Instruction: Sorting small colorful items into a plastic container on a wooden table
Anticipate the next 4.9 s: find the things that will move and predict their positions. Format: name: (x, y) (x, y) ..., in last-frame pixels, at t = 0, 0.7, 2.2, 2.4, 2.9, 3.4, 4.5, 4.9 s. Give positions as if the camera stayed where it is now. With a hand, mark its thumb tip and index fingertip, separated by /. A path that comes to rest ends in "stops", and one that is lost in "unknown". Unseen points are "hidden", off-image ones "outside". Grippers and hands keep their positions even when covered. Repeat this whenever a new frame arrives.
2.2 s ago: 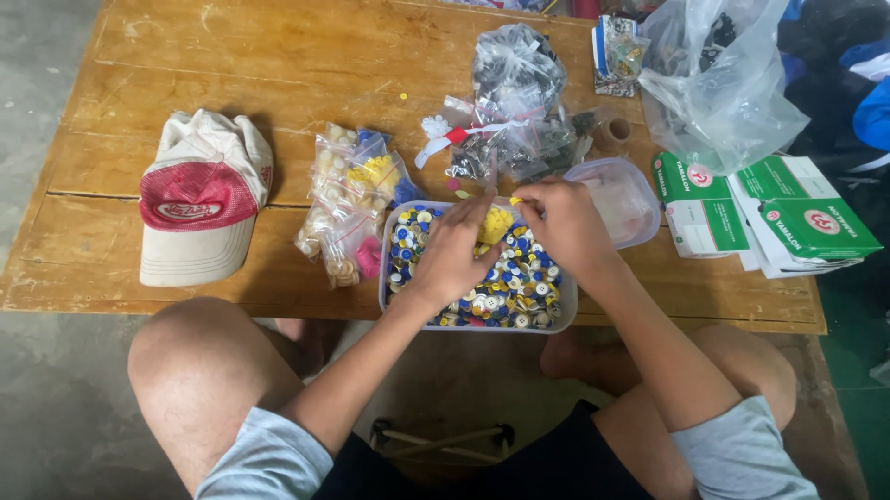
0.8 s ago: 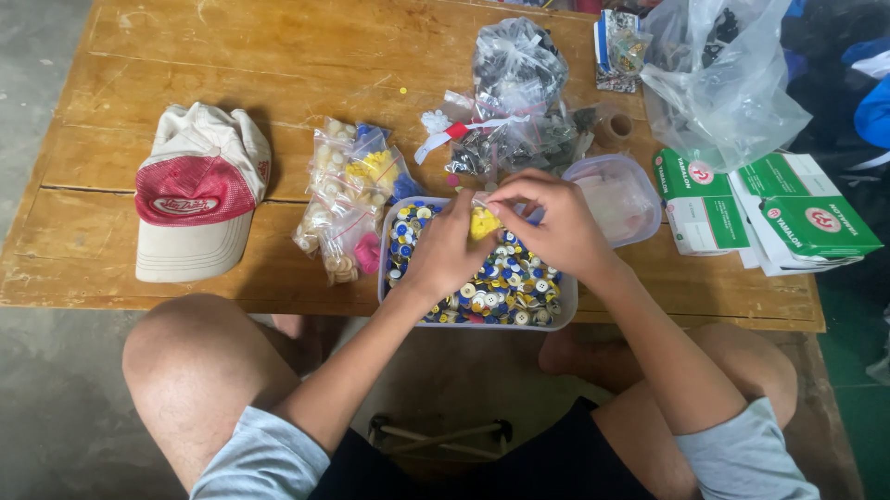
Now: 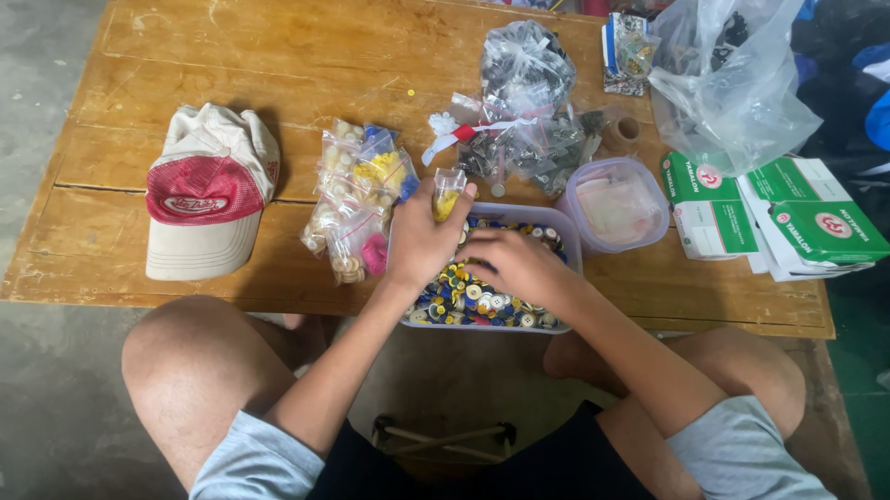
small clear bag of yellow buttons: (446, 197) (455, 220) (464, 231) (464, 231) (462, 227) (451, 206) (459, 218) (461, 218)
left hand: (475, 185)/(453, 205) (476, 224)/(456, 226) (485, 241)/(488, 226) (483, 242)/(487, 227) (480, 238)/(484, 224) (472, 213)/(456, 204) (484, 223)/(475, 212) (482, 223)/(474, 211)
right hand: (467, 264)/(461, 263) (480, 266)/(479, 262) (490, 219)/(493, 206) (490, 219)/(494, 205) (490, 225)/(483, 208) (509, 230)/(497, 220) (492, 252)/(496, 245) (495, 257)/(492, 249)

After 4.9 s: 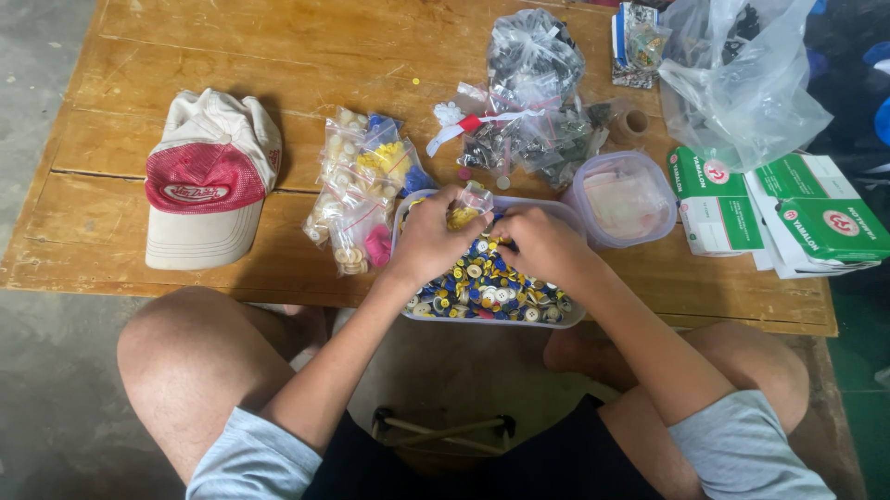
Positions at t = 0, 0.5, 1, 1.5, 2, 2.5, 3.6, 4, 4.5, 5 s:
left hand: (489, 216)/(480, 203) (486, 225)/(478, 214) (495, 220)/(483, 207) (488, 212)/(487, 195) (485, 232)/(488, 210) (487, 235)/(492, 208) (481, 193)/(464, 189) stops
right hand: (499, 250)/(497, 241) (499, 253)/(502, 253) (495, 227)/(489, 222) (511, 207)/(503, 200) (503, 207)/(495, 196) (504, 211)/(489, 194) (504, 244)/(504, 241) (502, 233)/(498, 234) (496, 244)/(499, 244) (496, 240)/(493, 237)

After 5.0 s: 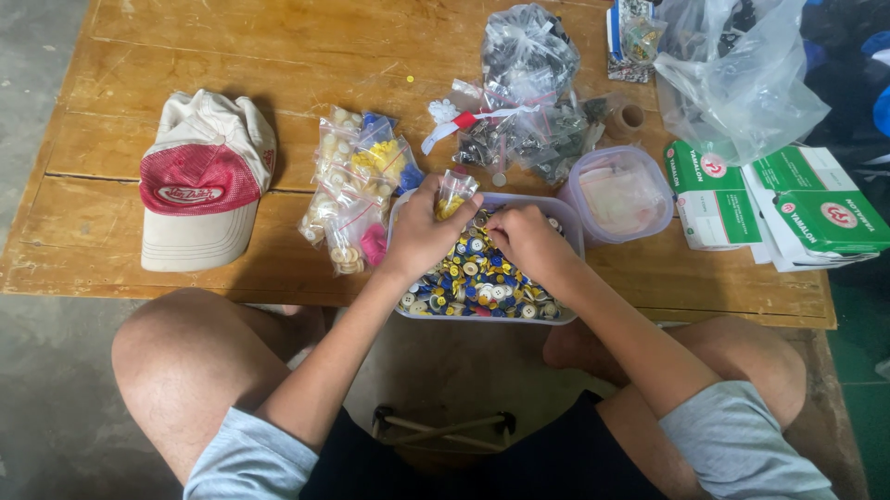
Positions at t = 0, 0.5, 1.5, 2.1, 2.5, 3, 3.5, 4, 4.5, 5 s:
small clear bag of yellow buttons: (452, 197) (454, 199) (443, 198) (439, 205) (440, 202) (438, 201) (441, 203) (445, 199) (466, 210) (470, 212)
yellow button: hidden hidden hidden (478, 205) (483, 202) (480, 202) (480, 205) (489, 199) (498, 185) hidden
left hand: (477, 197)/(460, 190) (481, 198)/(463, 191) (479, 199)/(459, 191) (478, 197)/(464, 199) (479, 199)/(463, 199) (476, 197)/(462, 196) (475, 198)/(464, 194) (484, 189)/(462, 172) (481, 222)/(479, 199) (483, 226)/(478, 202)
right hand: (493, 237)/(490, 234) (491, 233)/(491, 239) (482, 222)/(475, 222) (488, 210)/(480, 201) (488, 208)/(484, 198) (488, 207)/(485, 199) (484, 208)/(483, 197) (492, 199)/(486, 197) (506, 191)/(501, 178) (492, 205)/(485, 192)

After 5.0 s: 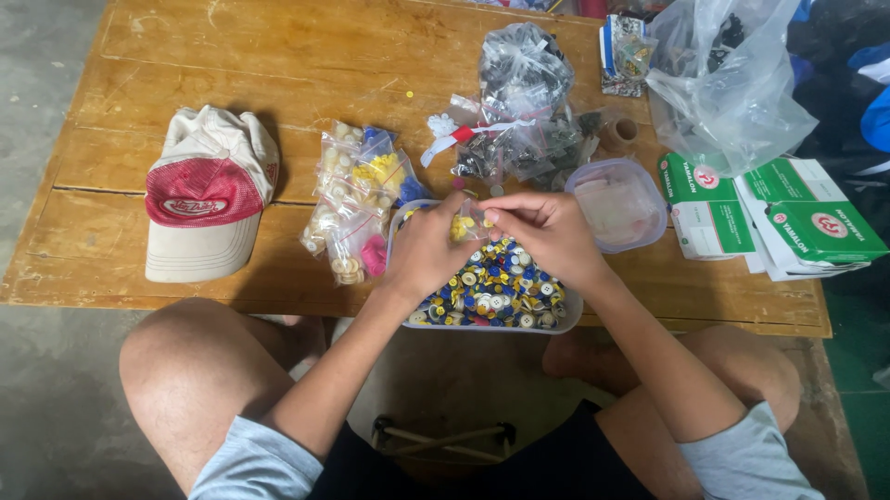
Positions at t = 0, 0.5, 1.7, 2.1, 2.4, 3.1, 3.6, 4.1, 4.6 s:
small clear bag of yellow buttons: (467, 224) (438, 202) (440, 196) (436, 194) (442, 196) (448, 200) (441, 200) (448, 196) (453, 216)
left hand: (480, 238)/(476, 213) (475, 189)/(445, 186) (462, 178)/(464, 196) (456, 173)/(448, 190) (453, 182)/(441, 195) (476, 198)/(461, 199) (473, 180)/(463, 209) (474, 195)/(452, 187) (470, 236)/(457, 211)
right hand: (489, 217)/(482, 204) (480, 265)/(464, 263) (482, 267)/(476, 258) (478, 261)/(474, 257) (471, 250)/(465, 243) (462, 259)/(451, 256) (447, 260)/(450, 259) (448, 255)/(445, 258) (492, 214)/(490, 204)

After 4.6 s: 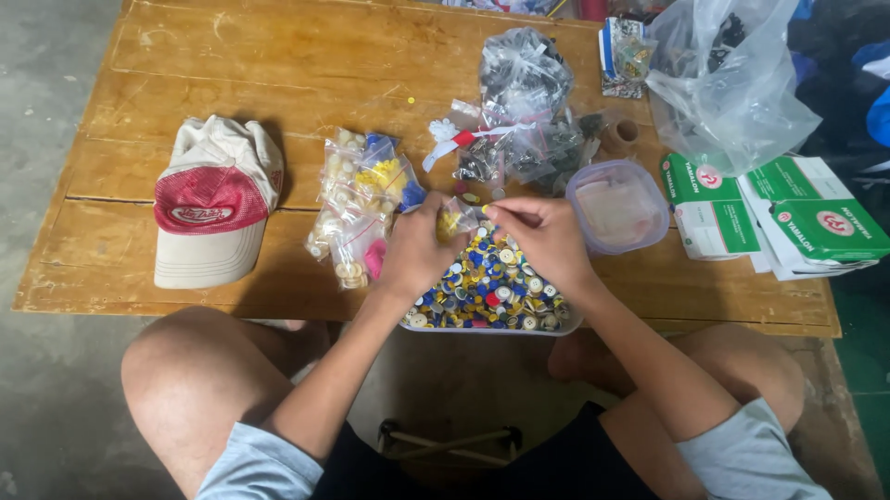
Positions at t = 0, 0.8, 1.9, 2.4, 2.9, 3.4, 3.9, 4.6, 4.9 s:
small clear bag of yellow buttons: (455, 219) (459, 224) (412, 187) (395, 200) stops
empty clear zip bag: hidden hidden hidden hidden hidden hidden (599, 197) (523, 194) (485, 219)
left hand: (471, 239)/(458, 214) (485, 234)/(476, 213) (410, 184)/(418, 177) (379, 201)/(380, 196) (419, 188)/(398, 177) (498, 295)/(490, 265) (468, 285)/(482, 244) (505, 206)/(504, 200) (492, 198)/(491, 207)
right hand: (493, 217)/(491, 207) (475, 227)/(475, 216) (488, 220)/(484, 207) (489, 226)/(487, 214) (530, 200)/(554, 180) (550, 207)/(584, 226) (589, 212)/(612, 193) (536, 197)/(531, 195) (498, 221)/(503, 186)

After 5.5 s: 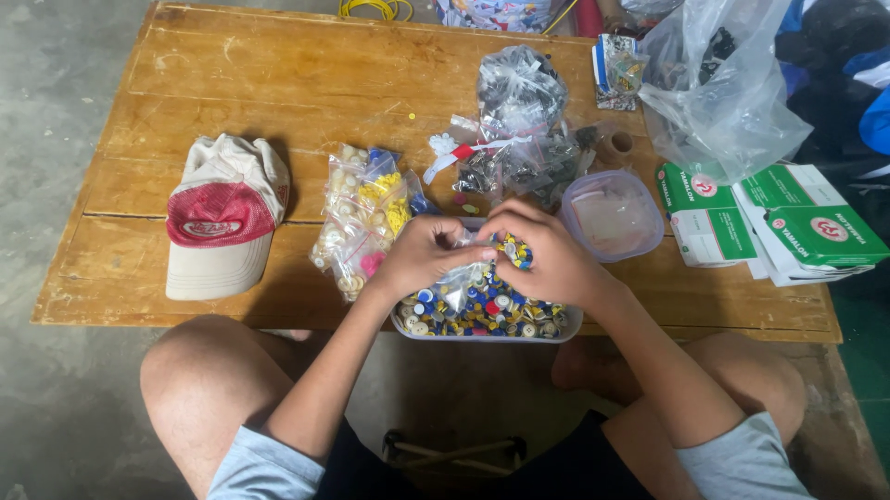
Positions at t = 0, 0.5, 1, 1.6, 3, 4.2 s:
empty clear zip bag: (462, 274) (480, 271) (499, 230) (496, 251) hidden (475, 274)
left hand: (488, 249)/(465, 259) (515, 236)/(516, 247) (491, 251)/(493, 253) (505, 243)/(508, 256) (438, 192)/(442, 217) (488, 285)/(473, 276)
right hand: (495, 252)/(478, 238) (508, 237)/(501, 225) (534, 224)/(522, 217) (488, 268)/(481, 263) (445, 314)/(437, 304) (502, 284)/(518, 268)

